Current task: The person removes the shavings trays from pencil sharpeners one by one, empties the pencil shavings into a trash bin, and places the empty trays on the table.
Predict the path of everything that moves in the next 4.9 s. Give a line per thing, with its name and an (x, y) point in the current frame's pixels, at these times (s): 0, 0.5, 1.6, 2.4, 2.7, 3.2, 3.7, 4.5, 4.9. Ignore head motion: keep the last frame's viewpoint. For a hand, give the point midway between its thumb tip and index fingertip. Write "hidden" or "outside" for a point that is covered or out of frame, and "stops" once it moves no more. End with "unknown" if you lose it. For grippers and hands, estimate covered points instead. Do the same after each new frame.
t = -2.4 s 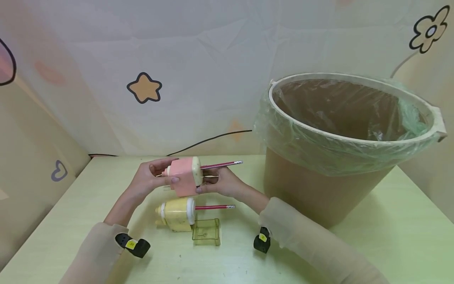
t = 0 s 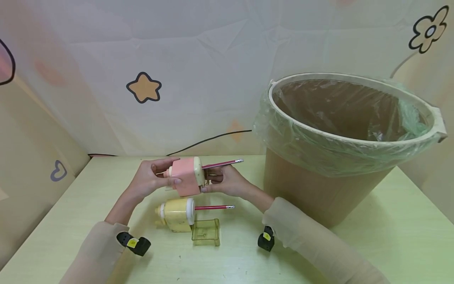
clear pinkish shavings tray: (204, 181) (204, 181) (206, 184) (212, 185) (214, 186) (217, 185) (218, 186) (220, 184) (225, 183)
right hand: (206, 177) (209, 177) (219, 178) (223, 180) (225, 180) (228, 179) (228, 180) (231, 179) (236, 178)

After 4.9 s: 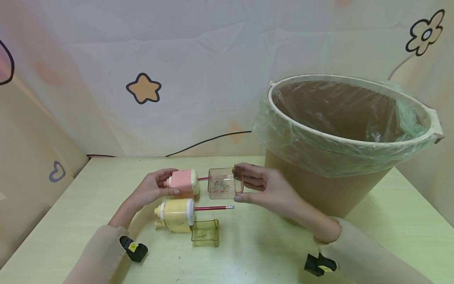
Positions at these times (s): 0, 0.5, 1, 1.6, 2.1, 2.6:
clear pinkish shavings tray: (225, 183) (230, 175) (243, 160) (263, 130) hidden hidden
right hand: (236, 178) (243, 170) (256, 159) (281, 132) unknown

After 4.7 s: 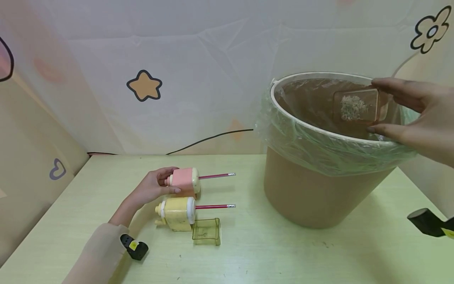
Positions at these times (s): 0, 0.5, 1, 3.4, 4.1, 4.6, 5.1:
clear pinkish shavings tray: (360, 106) (358, 105) (357, 104) hidden hidden (270, 142) (259, 151)

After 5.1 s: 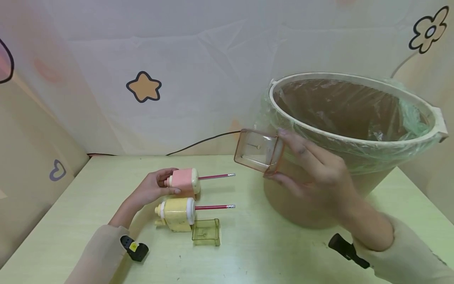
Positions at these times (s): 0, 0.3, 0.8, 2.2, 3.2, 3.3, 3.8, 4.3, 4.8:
clear pinkish shavings tray: (258, 151) (251, 159) (242, 167) (228, 178) (220, 189) (219, 190) (216, 194) (215, 195) hidden
right hand: (272, 152) (264, 159) (253, 169) (236, 177) (228, 186) (227, 186) (225, 188) (223, 189) unknown

